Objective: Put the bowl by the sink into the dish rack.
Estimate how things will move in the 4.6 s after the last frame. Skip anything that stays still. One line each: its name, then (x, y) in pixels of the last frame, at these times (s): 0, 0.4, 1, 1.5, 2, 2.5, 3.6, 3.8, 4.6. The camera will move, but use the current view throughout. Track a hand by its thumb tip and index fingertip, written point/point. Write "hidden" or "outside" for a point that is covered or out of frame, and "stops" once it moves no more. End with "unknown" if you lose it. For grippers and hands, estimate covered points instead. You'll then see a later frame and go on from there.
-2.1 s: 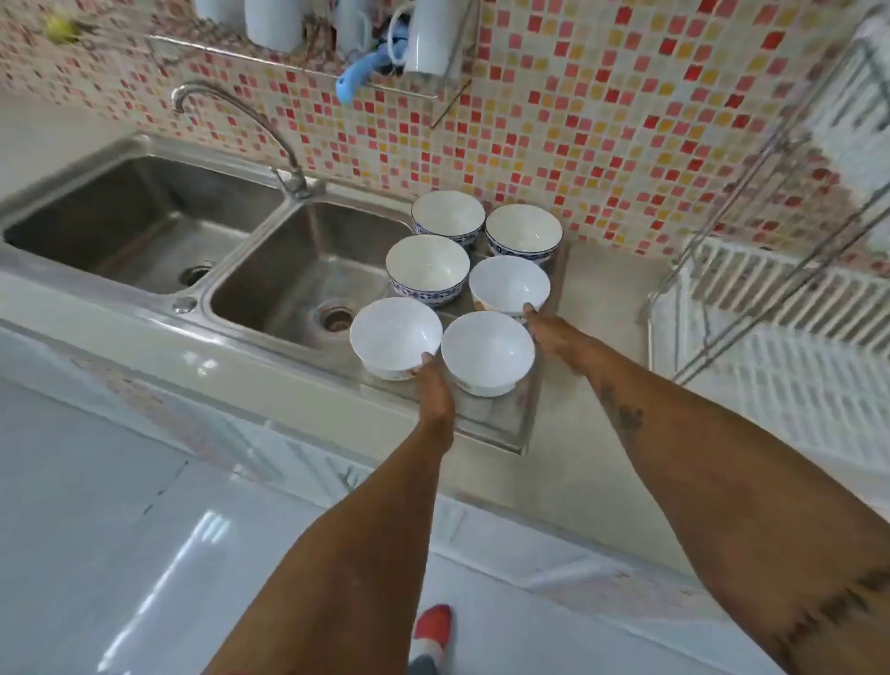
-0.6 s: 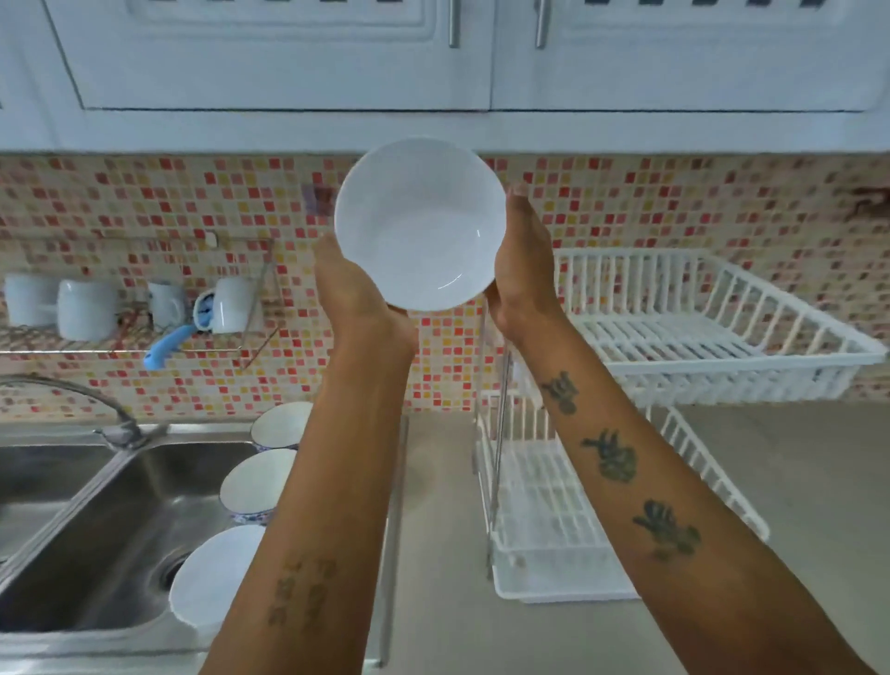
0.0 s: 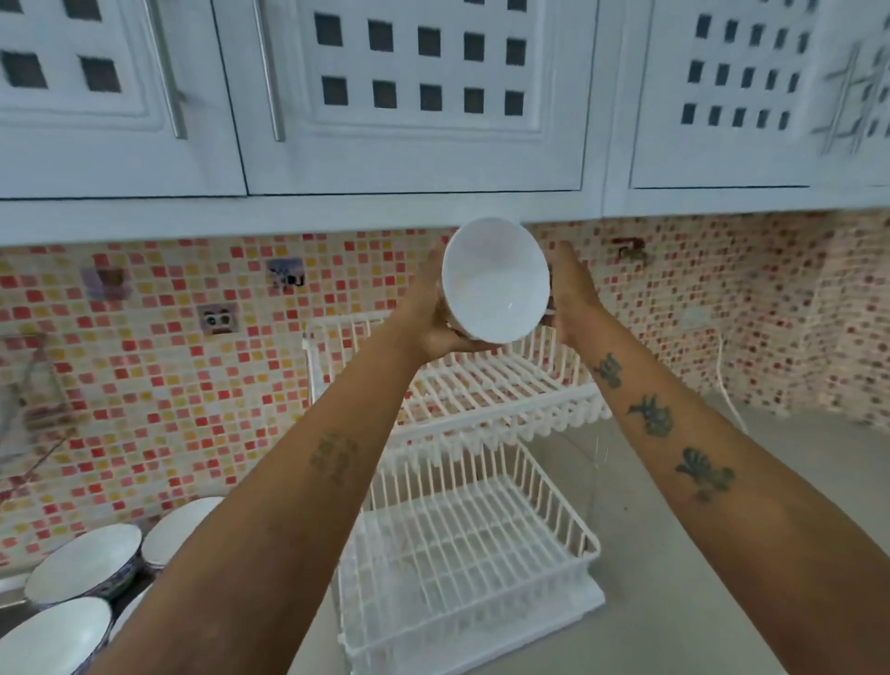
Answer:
white bowl with green and orange cartoon print: (495, 280) (523, 335) (520, 366) (512, 364) stops
white bowl with brown cartoon print: outside outside outside outside outside outside outside (91, 421) (515, 279)
left hand: (457, 250)/(488, 270) (545, 355)/(501, 316) (534, 386)/(508, 351) (238, 273)/(247, 298) outside outside outside (9, 404)/(70, 397) (521, 275)/(480, 268)
right hand: (550, 246)/(526, 264) (524, 303)/(532, 327) (529, 341)/(535, 340) (294, 288)/(281, 290) outside outside (42, 540)/(80, 510) (149, 370)/(160, 360) (552, 234)/(536, 275)

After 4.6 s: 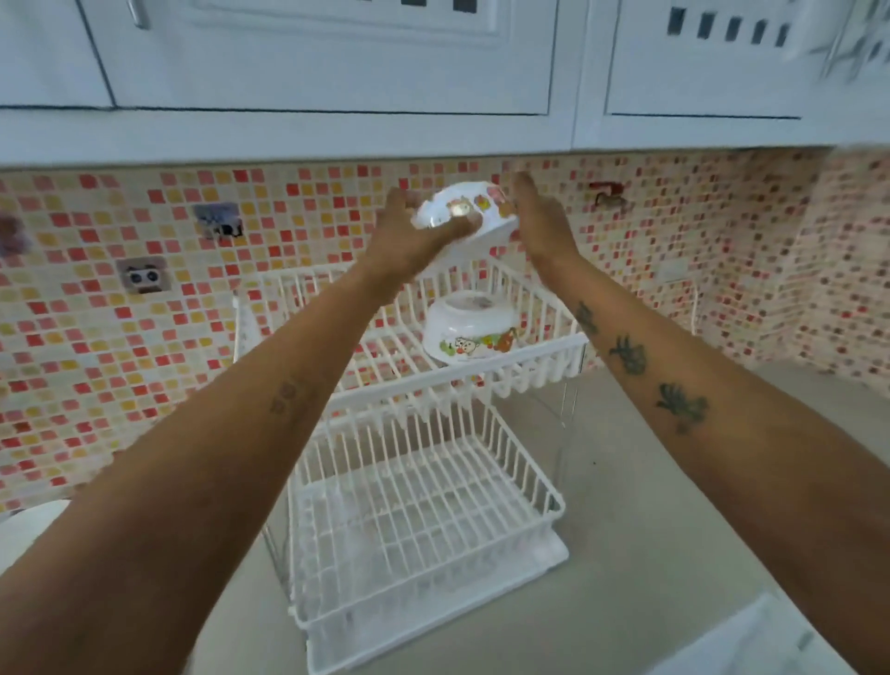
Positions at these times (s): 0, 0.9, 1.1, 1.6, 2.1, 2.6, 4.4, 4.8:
white bowl with brown cartoon print: (466, 220) (479, 314) (476, 326) (487, 321) stops
white bowl with cartoon print and red dots: (104, 595) (104, 595) (104, 595) (104, 595) (104, 595) (104, 595) (341, 229) (491, 221)
left hand: (474, 215)/(430, 209) (489, 337)/(456, 289) (478, 275)/(437, 258) outside/(29, 308) outside (2, 637)/(51, 620) (291, 213)/(339, 221) (441, 194)/(447, 225)
right hand: (511, 166)/(493, 217) (494, 282)/(494, 298) (490, 277)/(508, 287) (101, 270)/(104, 270) outside (132, 512)/(159, 520) (405, 173)/(391, 170) (554, 196)/(535, 205)

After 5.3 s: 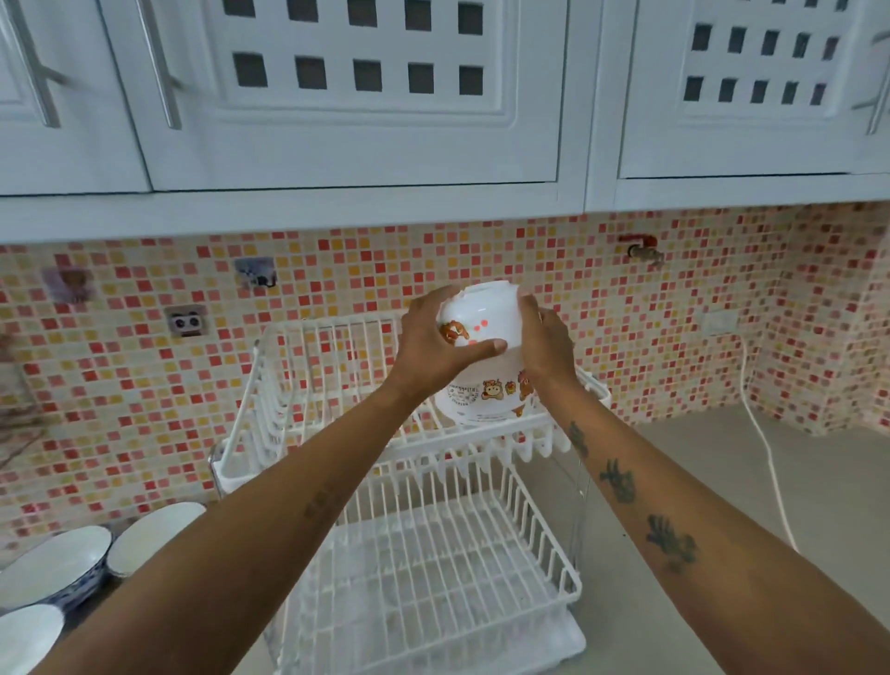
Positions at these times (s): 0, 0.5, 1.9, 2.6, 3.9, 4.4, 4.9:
white bowl with cartoon print and red dots: (483, 317) (490, 369) hidden hidden (513, 356) stops
bowl with blue floral band: (26, 639) (26, 639) (26, 639) (26, 639) outside (304, 310) (359, 355)
left hand: (503, 343)/(459, 290) (496, 408)/(470, 344) outside outside outside (196, 289)/(298, 309) (335, 340)/(303, 341)
right hand: (523, 283)/(514, 313) (518, 336)/(522, 336) outside (46, 574)/(77, 572) outside (319, 249)/(312, 262) (382, 283)/(370, 343)

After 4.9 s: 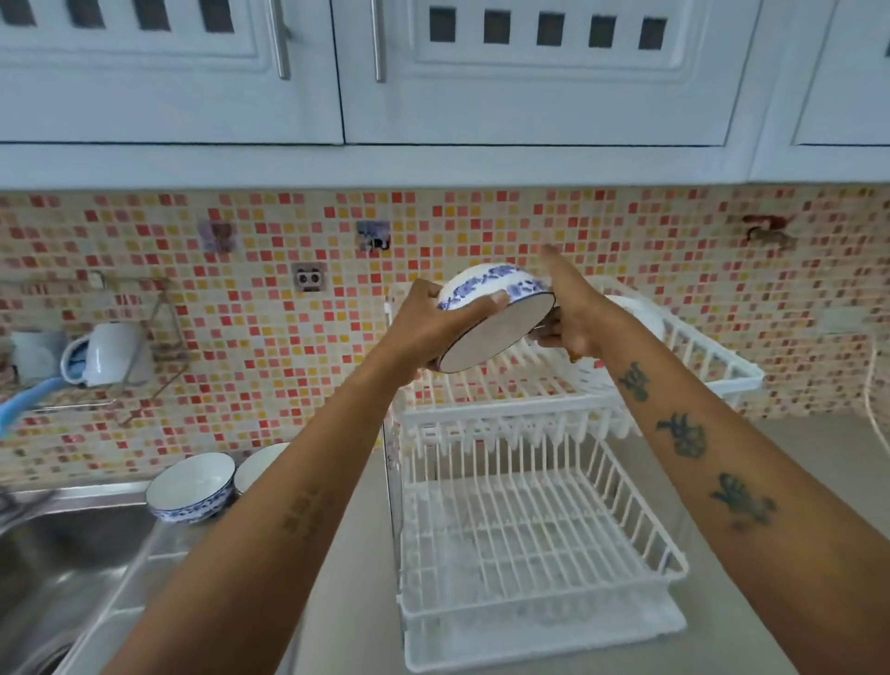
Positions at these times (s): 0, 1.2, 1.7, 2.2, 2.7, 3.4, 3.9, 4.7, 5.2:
bowl with blue floral band: (492, 315) (480, 386) stops
bowl with blue geometric band: (259, 469) (259, 469) (259, 469) (259, 469) (259, 469) (265, 449) (182, 337) (509, 260) (492, 337)
left hand: (496, 294)/(452, 295) (458, 296)/(437, 291) (224, 371)/(234, 395) (201, 462)/(225, 490) (219, 462)/(250, 473) (212, 462)/(253, 460) unknown
right hand: (536, 242)/(514, 302) (462, 282)/(465, 279) (211, 359)/(209, 363) (305, 412)/(315, 435) (308, 434)/(308, 445) (298, 419)/(304, 424) (238, 308)/(261, 292) (582, 207)/(528, 244) (503, 296)/(499, 312)

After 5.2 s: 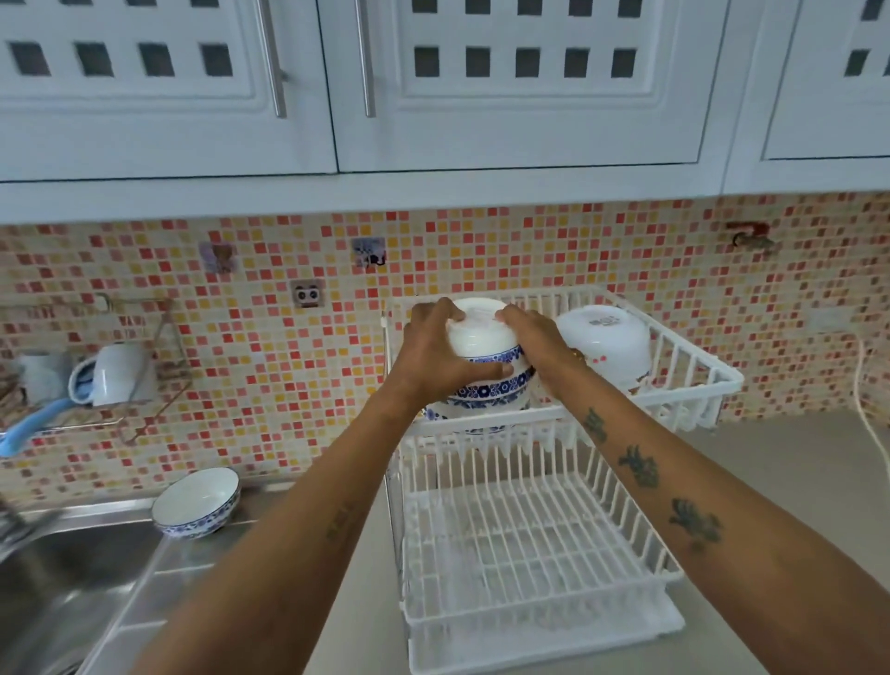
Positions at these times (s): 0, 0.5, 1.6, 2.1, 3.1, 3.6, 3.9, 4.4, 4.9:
bowl with blue geometric band: (483, 351) (479, 369) hidden hidden hidden (477, 389) stops
bowl with blue leafy pattern: (196, 502) (196, 502) (196, 502) (196, 502) (163, 484) (208, 358) (371, 293) (499, 299) (496, 347)
left hand: (506, 369)/(463, 318) (505, 393)/(465, 337) (138, 423)/(159, 446) (70, 509)/(91, 524) (94, 502)/(145, 504) (137, 327)/(207, 341) (302, 258)/(367, 287) (517, 324)/(479, 269) (517, 373)/(483, 320)
right hand: (493, 311)/(490, 326) (498, 337)/(489, 347) (175, 409)/(189, 427) (228, 464)/(244, 473) (196, 444)/(188, 454) (256, 300)/(260, 304) (417, 238)/(418, 243) (542, 237)/(513, 276) (507, 302)/(503, 339)

